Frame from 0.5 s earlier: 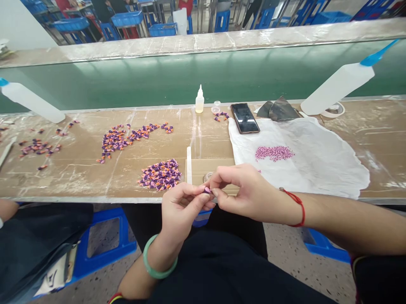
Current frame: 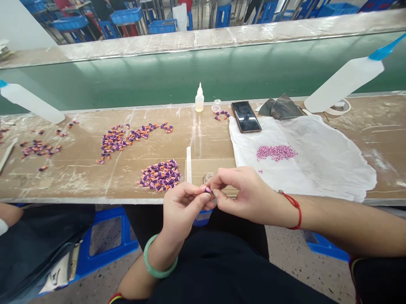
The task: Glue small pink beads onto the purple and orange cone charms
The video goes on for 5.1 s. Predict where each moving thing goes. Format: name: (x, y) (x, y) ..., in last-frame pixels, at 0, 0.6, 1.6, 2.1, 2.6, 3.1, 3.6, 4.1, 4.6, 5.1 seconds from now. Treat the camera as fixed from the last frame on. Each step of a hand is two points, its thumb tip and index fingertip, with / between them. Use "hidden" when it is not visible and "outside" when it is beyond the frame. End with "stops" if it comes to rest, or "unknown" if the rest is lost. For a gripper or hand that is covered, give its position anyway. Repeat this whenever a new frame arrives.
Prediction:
purple and orange cone charm: (208, 190) (172, 173) hidden hidden hidden hidden hidden hidden hidden hidden
purple and orange cone charm: hidden hidden hidden (170, 131) (192, 149) (205, 174) (225, 191) (258, 184) (253, 192) (252, 196)
small pink bead: hidden hidden hidden hidden hidden hidden hidden (261, 175) (260, 178) (255, 189)
left hand: (213, 194)/(206, 193) (173, 173)/(170, 173) (169, 133)/(169, 132) (173, 129)/(164, 129) (196, 152)/(186, 147) (207, 176)/(203, 176) (225, 187)/(224, 193) (257, 179)/(260, 183) (254, 184)/(253, 193) (255, 190)/(251, 198)
right hand: (214, 192)/(217, 199) (259, 158)/(253, 163) (292, 153)/(284, 155) (276, 164)/(271, 165) (270, 169)/(270, 173) (262, 168)/(262, 173) (262, 166)/(265, 171) (261, 175)/(264, 180) (261, 179)/(260, 180) (259, 190)/(260, 196)

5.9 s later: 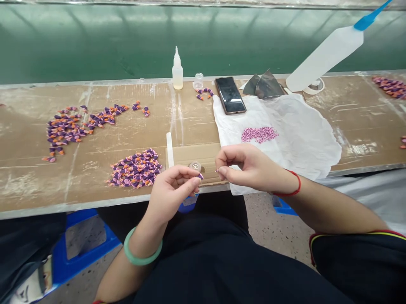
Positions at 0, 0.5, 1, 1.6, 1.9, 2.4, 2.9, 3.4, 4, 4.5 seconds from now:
purple and orange cone charm: (200, 177) (205, 191) (198, 185) (191, 179) (188, 181) (182, 176) (186, 183) (187, 186) (187, 186) (190, 190)
small pink bead: (216, 171) hidden hidden hidden hidden (192, 170) (192, 182) (193, 185) hidden hidden
left hand: (206, 179)/(199, 178) (213, 178)/(202, 190) (206, 182)/(206, 193) (192, 182)/(191, 180) (190, 183)/(187, 185) (187, 179)/(182, 180) (190, 188)/(184, 187) (193, 190)/(187, 189) (192, 191)/(187, 189) (184, 189)/(190, 193)
right hand: (219, 171)/(224, 176) (212, 185)/(213, 191) (214, 179)/(218, 187) (207, 163)/(213, 167) (200, 163)/(207, 167) (195, 168)/(200, 172) (195, 182)/(201, 186) (198, 185)/(202, 191) (199, 182)/(202, 194) (212, 174)/(202, 184)

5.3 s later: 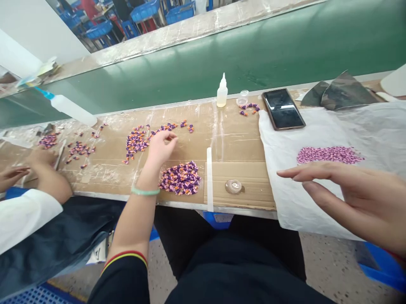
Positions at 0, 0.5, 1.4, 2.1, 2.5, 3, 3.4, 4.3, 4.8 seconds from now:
purple and orange cone charm: hidden hidden (200, 170) (260, 211) (310, 234) (296, 223) (287, 223) (268, 223) (256, 212)
small pink bead: hidden hidden hidden (312, 177) (316, 197) (305, 202) (296, 206) (278, 214) (265, 206)
left hand: (176, 140)/(178, 140) (180, 129)/(184, 124) (204, 171)/(201, 174) (260, 200)/(262, 207) (316, 224)/(314, 196) (308, 210)/(305, 211) (276, 202)/(279, 214) (278, 212)/(269, 221) (262, 203)/(257, 215)
right hand: (306, 183)/(292, 182) (350, 182)/(330, 179) (310, 177)/(310, 182) (309, 176)/(315, 182) (313, 196)/(318, 200) (303, 203)/(308, 209) (287, 202)/(286, 205) (285, 212)/(291, 225) (272, 204)/(271, 212)

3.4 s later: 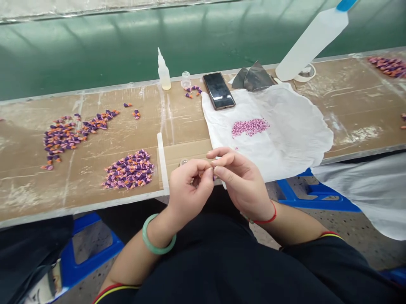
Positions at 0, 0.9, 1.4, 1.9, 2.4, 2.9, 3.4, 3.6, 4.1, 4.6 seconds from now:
purple and orange cone charm: (217, 183) (204, 189) (195, 182) (187, 176) (179, 171) (171, 183) (159, 179) (161, 182) (168, 183) (171, 182)
small pink bead: (222, 167) (211, 178) (200, 175) (196, 170) (192, 166) (183, 168) (174, 170) (174, 178) (177, 181) hidden
left hand: (210, 169)/(213, 179) (210, 177)/(205, 187) (198, 173)/(195, 184) (195, 172)/(195, 185) (178, 166)/(179, 170) (177, 183)/(176, 184) (162, 182)/(161, 181) (165, 184)/(164, 182) (172, 186)/(169, 184) (176, 185)/(171, 183)
right hand: (216, 166)/(215, 169) (216, 176)/(220, 184) (205, 172)/(204, 178) (204, 173)/(206, 178) (196, 165)/(200, 170) (190, 163)/(193, 164) (174, 170)/(179, 173) (173, 178)/(179, 182) (177, 183)/(184, 186) (179, 181)/(187, 187)

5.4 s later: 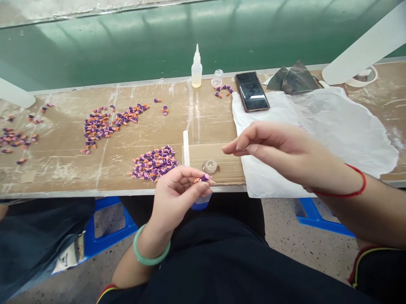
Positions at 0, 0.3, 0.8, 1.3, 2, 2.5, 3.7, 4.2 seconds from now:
purple and orange cone charm: (205, 178) (175, 164) hidden hidden hidden hidden hidden hidden
purple and orange cone charm: (165, 111) (165, 111) (163, 107) (160, 102) (194, 180) (212, 193) (261, 184) (254, 187)
small pink bead: hidden hidden hidden hidden hidden hidden (269, 170) (259, 176)
left hand: (210, 181)/(204, 178) (175, 167)/(175, 168) (160, 113)/(164, 114) (165, 107)/(166, 108) (199, 175)/(194, 178) (218, 185)/(211, 194) (274, 175)/(267, 174) (258, 179)/(251, 188)
right hand: (242, 150)/(237, 154) (257, 143)/(254, 148) (277, 142)/(272, 149) (306, 146)/(299, 149) (272, 154)/(271, 157) (268, 154)/(269, 157) (268, 169)/(272, 174) (258, 176)/(258, 180)

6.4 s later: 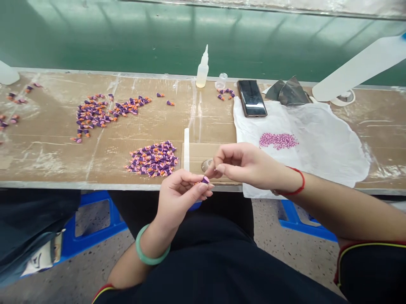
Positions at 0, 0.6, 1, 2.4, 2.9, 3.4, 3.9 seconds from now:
purple and orange cone charm: (206, 180) (218, 187) (221, 189) hidden hidden hidden hidden
purple and orange cone charm: (170, 103) (170, 103) (170, 103) (170, 103) (169, 103) (179, 115) (195, 158)
small pink bead: (215, 170) (224, 186) hidden hidden hidden hidden hidden
left hand: (211, 184)/(203, 183) (222, 194)/(218, 189) (226, 195)/(220, 191) (173, 151)/(173, 152) (166, 104)/(173, 105) (185, 120)/(179, 119) (200, 154)/(191, 160)
right hand: (215, 170)/(222, 172) (225, 190)/(231, 192) (225, 189)/(231, 198) (264, 152)/(256, 157) (292, 146)/(282, 151) (291, 153)/(286, 154) (266, 159)/(267, 163)

